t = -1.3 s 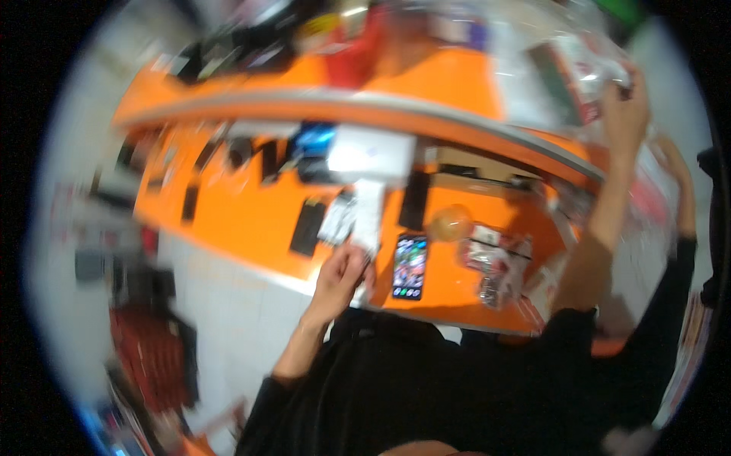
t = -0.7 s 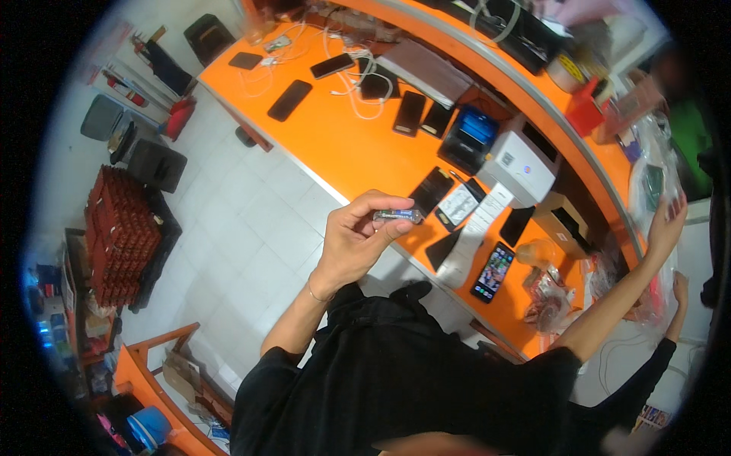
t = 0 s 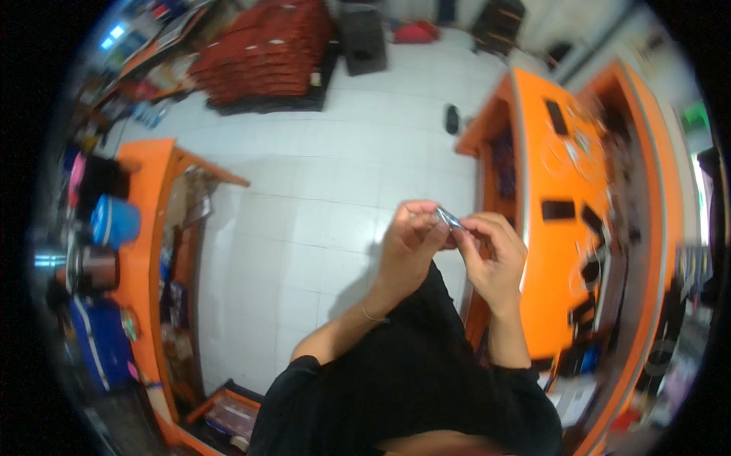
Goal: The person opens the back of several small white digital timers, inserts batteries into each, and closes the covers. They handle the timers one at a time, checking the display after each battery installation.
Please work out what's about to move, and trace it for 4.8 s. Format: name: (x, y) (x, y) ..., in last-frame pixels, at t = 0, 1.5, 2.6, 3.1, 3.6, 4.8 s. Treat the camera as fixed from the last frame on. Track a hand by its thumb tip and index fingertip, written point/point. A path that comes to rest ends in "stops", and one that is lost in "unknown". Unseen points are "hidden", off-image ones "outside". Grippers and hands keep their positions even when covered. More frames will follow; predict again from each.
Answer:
black and blue AAA battery: (449, 218) (179, 70) (108, 107) hidden hidden (100, 86)
black and blue AAA battery: (448, 220) (180, 71) (109, 108) hidden hidden (99, 86)
clear plastic battery wrapper: (448, 218) (178, 71) (101, 128) (91, 141) hidden hidden
left hand: (443, 227)/(437, 209) (177, 74)/(180, 75) (101, 127)/(102, 129) (91, 141)/(91, 142) (97, 108)/(98, 108) (102, 80)/(105, 79)
right hand: (460, 234)/(467, 221) (177, 66)/(180, 66) (109, 105)/(109, 106) (92, 124)/(92, 127) (99, 105)/(100, 106) (100, 87)/(101, 85)

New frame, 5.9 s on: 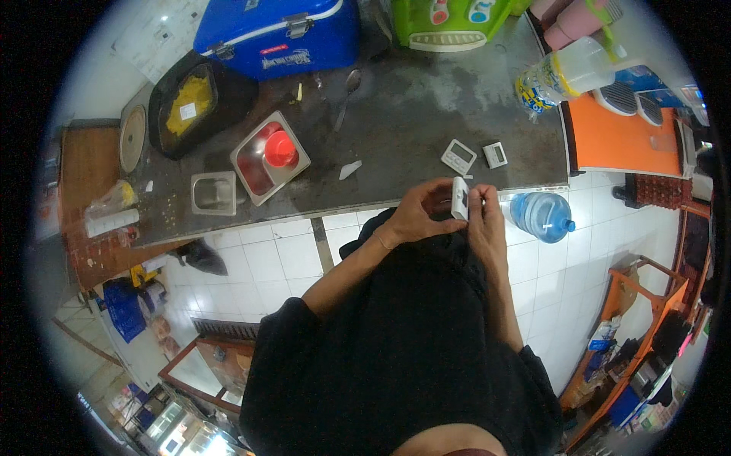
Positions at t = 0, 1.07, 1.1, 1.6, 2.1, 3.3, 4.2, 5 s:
small white digital timer with black back magnet: (459, 198) (397, 143) (398, 143) (436, 141) (452, 169) (503, 119) (494, 118) (500, 126)
black and blue AAA battery: hidden hidden hidden (521, 146) (480, 172) hidden (480, 146) (485, 155)
left hand: (460, 227)/(461, 184) (389, 167)/(410, 129) (388, 168)/(411, 127) (445, 195)/(439, 112) (474, 218)/(449, 123) (498, 160)/(485, 106) (426, 91)/(510, 127) (495, 169)/(482, 107)
right hand: (475, 191)/(472, 195) (436, 127)/(449, 123) (439, 125)/(452, 120) (517, 151)/(525, 133) (480, 207)/(496, 182) (513, 176)/(488, 161) (509, 164)/(532, 164) (543, 171)/(534, 158)

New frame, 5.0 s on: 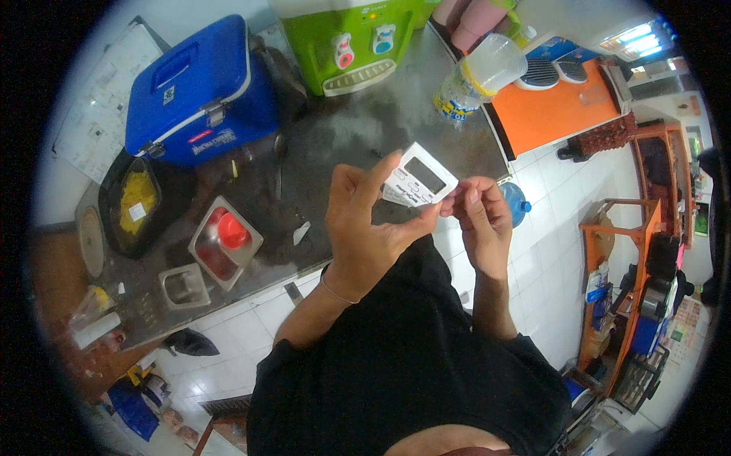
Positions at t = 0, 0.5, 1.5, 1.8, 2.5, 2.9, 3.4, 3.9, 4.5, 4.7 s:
small white digital timer with black back magnet: (419, 177) (434, 189) (415, 185) (416, 182) (390, 172) (335, 199) stops
white digital timer with large display: (402, 188) (402, 188) (402, 188) (402, 188) (402, 188) (402, 188) (407, 188) (453, 166) (496, 187) (485, 187)
black and blue AAA battery: (413, 206) (418, 208) (416, 211) (432, 211) (452, 211) (458, 211) (452, 233) (466, 228) (503, 213) (499, 208)
blue AAA battery: hidden hidden hidden hidden hidden hidden hidden (433, 175) (448, 199) (445, 196)
left hand: (427, 210)/(399, 161) (383, 162)/(448, 182) (384, 208)/(409, 169) (401, 218)/(377, 166) (385, 195)/(372, 165) (344, 205)/(320, 188) (414, 198)/(388, 169) (431, 157)/(446, 160) (445, 143)/(489, 172) (449, 152)/(486, 178)
right hand: (474, 193)/(463, 182) (441, 240)/(445, 215) (458, 211)/(439, 204) (415, 177)/(403, 181) (389, 171)/(395, 176) (469, 196)/(462, 197) (457, 221)/(454, 217) (475, 214)/(466, 213) (457, 231)/(465, 209) (455, 229)/(460, 209)

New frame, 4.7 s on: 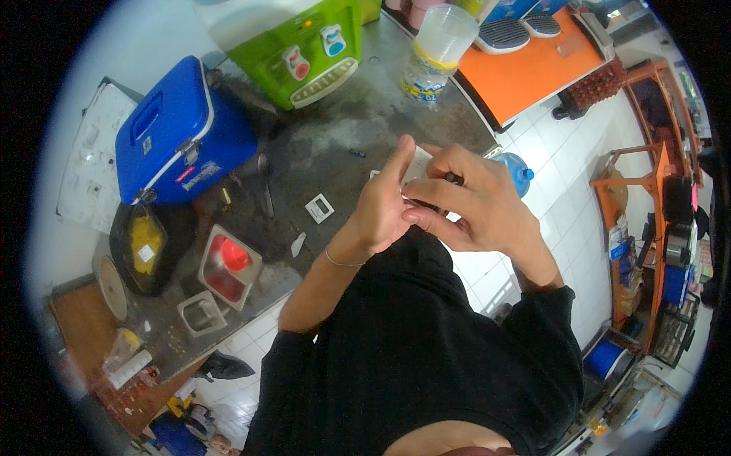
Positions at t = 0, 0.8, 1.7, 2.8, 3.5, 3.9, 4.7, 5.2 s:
white digital timer with large display: (418, 169) (401, 157) (405, 128) (397, 131) (413, 154) (410, 159) (406, 172) (454, 174)
black and blue AAA battery: (465, 185) (453, 173) hidden (474, 156) (438, 197) (417, 191) (415, 197) hidden
left hand: (399, 138)/(447, 155) (373, 124)/(417, 136) (350, 89)/(427, 101) (329, 152)/(391, 97) (378, 200)/(398, 118) (373, 199)/(394, 122) (330, 200)/(398, 133) (467, 199)/(440, 114)
right hand: (417, 217)/(416, 195) (424, 170)/(441, 153) (436, 230)/(429, 241) (463, 166)/(479, 139) (438, 212)/(429, 180) (416, 218)/(424, 187) (417, 207)/(422, 193) (524, 179)/(459, 155)

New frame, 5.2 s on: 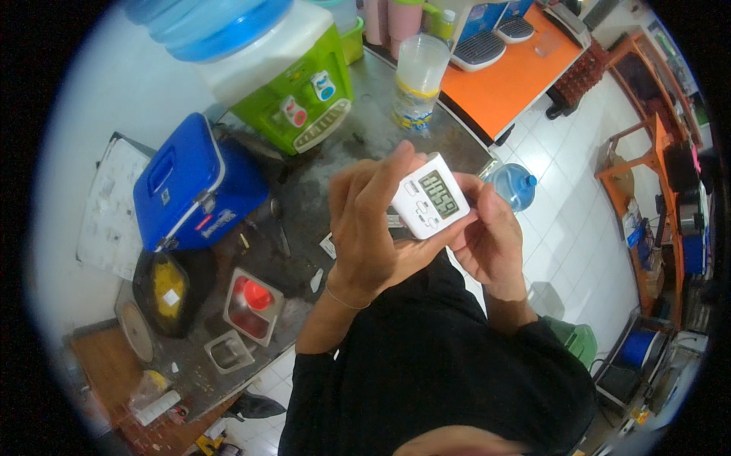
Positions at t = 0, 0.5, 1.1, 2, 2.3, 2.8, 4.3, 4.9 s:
white digital timer with large display: (431, 196) (441, 187) (547, 235) (660, 357) (658, 360) (654, 362) (656, 370) (653, 347)
left hand: (454, 215)/(405, 150) (458, 222)/(425, 157) (541, 270)/(544, 192) (642, 374)/(672, 348) (642, 376)/(672, 350) unknown
right hand: (499, 188)/(439, 178) (477, 176)/(448, 163) (562, 251)/(568, 210) (647, 370)/(660, 367) (646, 372)/(659, 370) (641, 377)/(654, 374) (647, 388)/(658, 377) (651, 360)/(657, 350)

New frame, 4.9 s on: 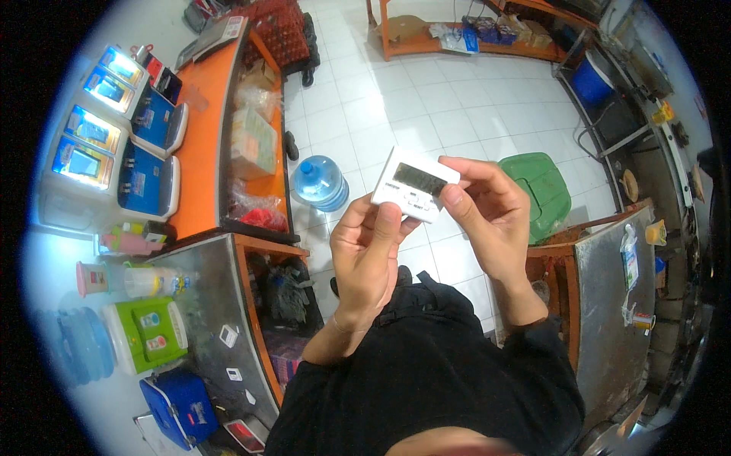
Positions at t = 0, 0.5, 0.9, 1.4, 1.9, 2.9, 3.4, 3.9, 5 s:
white digital timer with large display: (415, 185) (410, 186) (411, 185) (414, 193) (365, 225) (377, 227) (424, 237) hidden (231, 245)
black and blue AAA battery: hidden hidden hidden hidden (382, 238) (389, 245) (411, 295) hidden (375, 217)
left hand: (385, 212)/(394, 186) (383, 205)/(394, 200) (386, 205)/(397, 198) (405, 230)/(366, 168) (281, 222)/(397, 198) (300, 207)/(405, 187) (376, 214)/(445, 235) (371, 225)/(416, 249) (192, 241)/(240, 213)
right hand: (444, 197)/(443, 163) (439, 188)/(432, 165) (441, 189)/(433, 168) (436, 197)/(434, 171) (442, 238)/(455, 213) (434, 242)/(419, 234) (409, 304)/(403, 279) (362, 293)/(367, 270) (372, 187)/(362, 218)

